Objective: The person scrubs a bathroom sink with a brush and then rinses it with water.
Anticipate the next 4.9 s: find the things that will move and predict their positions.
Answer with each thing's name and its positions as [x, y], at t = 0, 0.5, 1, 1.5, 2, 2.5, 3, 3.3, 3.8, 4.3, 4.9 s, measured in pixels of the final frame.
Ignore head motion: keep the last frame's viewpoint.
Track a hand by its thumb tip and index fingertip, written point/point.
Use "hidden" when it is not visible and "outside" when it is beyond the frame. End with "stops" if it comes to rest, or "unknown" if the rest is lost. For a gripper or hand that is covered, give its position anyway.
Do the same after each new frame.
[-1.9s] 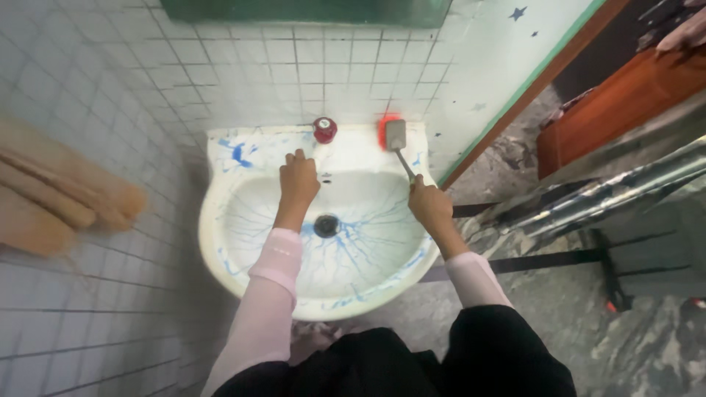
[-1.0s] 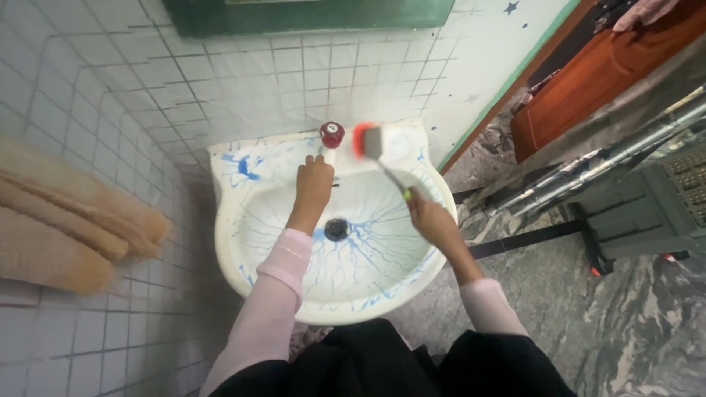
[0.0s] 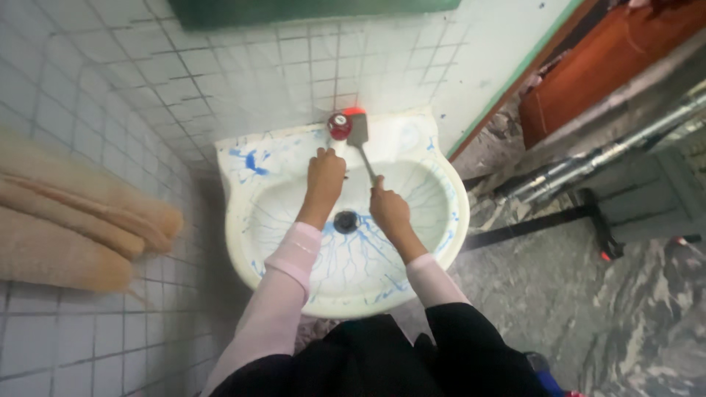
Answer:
long-handled scrub brush with red bristles: [364, 156] [400, 146] [371, 188] [405, 157] [416, 143] [423, 149] [381, 148] [394, 143] [443, 127] [421, 140] [444, 133]
left hand: [336, 172]/[336, 172] [331, 166]/[333, 167] [331, 164]/[333, 164] [337, 170]/[333, 166] [335, 167]/[335, 166] [338, 172]/[331, 164] [362, 165]/[357, 151] [368, 163]/[359, 153] [370, 159]/[363, 154] [366, 156]/[362, 156] [368, 161]/[367, 161]
right hand: [373, 194]/[383, 180] [414, 175]/[419, 169] [398, 217]/[400, 210] [410, 191]/[419, 194] [420, 172]/[428, 179] [440, 180]/[446, 190] [396, 178]/[406, 181] [399, 172]/[407, 178] [449, 157]/[450, 171] [428, 166]/[437, 169] [443, 163]/[445, 167]

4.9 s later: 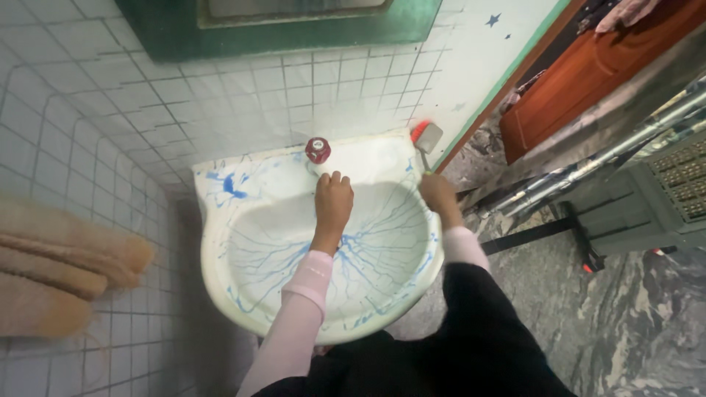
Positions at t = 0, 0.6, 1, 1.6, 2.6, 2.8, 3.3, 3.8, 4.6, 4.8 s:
long-handled scrub brush with red bristles: [424, 156] [435, 171] [380, 157] [409, 154] [405, 159] [436, 149] [388, 166] [385, 168] [409, 164] [403, 187]
right hand: [424, 185]/[426, 188] [437, 170]/[427, 181] [379, 169]/[370, 181] [401, 164]/[393, 175] [410, 172]/[404, 185] [434, 165]/[424, 176] [396, 184]/[391, 198] [395, 188]/[392, 200] [424, 187]/[433, 192] [423, 208]/[435, 213]

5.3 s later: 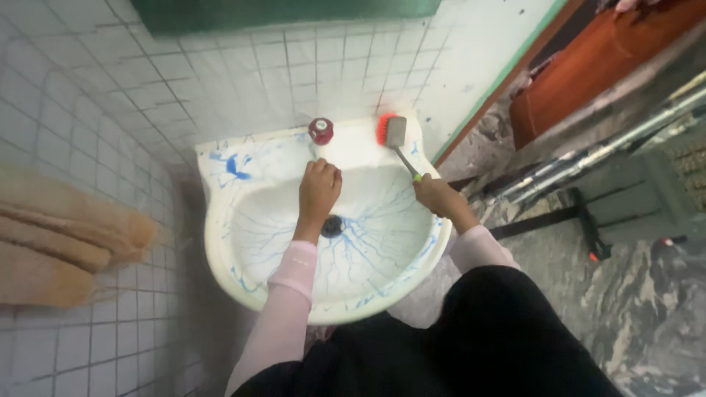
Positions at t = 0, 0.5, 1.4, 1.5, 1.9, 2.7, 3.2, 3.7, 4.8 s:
long-handled scrub brush with red bristles: [402, 156] [424, 135] [457, 144] [444, 156] [461, 132] [461, 151] [451, 144] [446, 141] [435, 164]
left hand: [337, 174]/[333, 177] [333, 171]/[330, 175] [332, 160]/[330, 164] [333, 161]/[332, 165] [338, 158]/[337, 160] [336, 160]/[335, 162] [342, 164]/[341, 168] [341, 167]/[340, 172] [335, 170]/[331, 172]
right hand: [416, 181]/[427, 190] [435, 164]/[449, 157] [466, 162]/[460, 170] [456, 172]/[451, 180] [474, 162]/[477, 153] [484, 173]/[484, 174] [477, 170]/[483, 167] [469, 166]/[476, 163] [452, 194]/[462, 192]

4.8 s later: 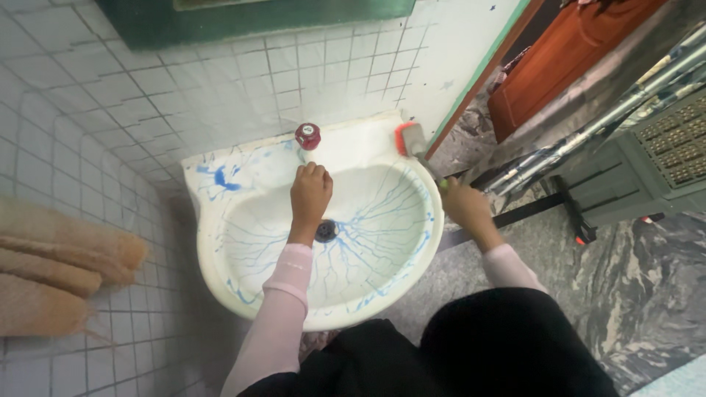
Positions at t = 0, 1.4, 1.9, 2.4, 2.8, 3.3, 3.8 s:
long-handled scrub brush with red bristles: [424, 162] [414, 171] [382, 188] [418, 124] [402, 125] [411, 131] [427, 135]
left hand: [326, 174]/[323, 177] [328, 174]/[325, 177] [329, 173]/[325, 177] [327, 176]/[324, 179] [327, 177]/[324, 179] [326, 182]/[326, 176] [319, 197]/[320, 180]
right hand: [442, 189]/[452, 187] [426, 199]/[437, 193] [406, 214]/[413, 213] [445, 171]/[441, 178] [435, 169]/[433, 182] [452, 185]/[453, 203] [478, 201]/[470, 219]

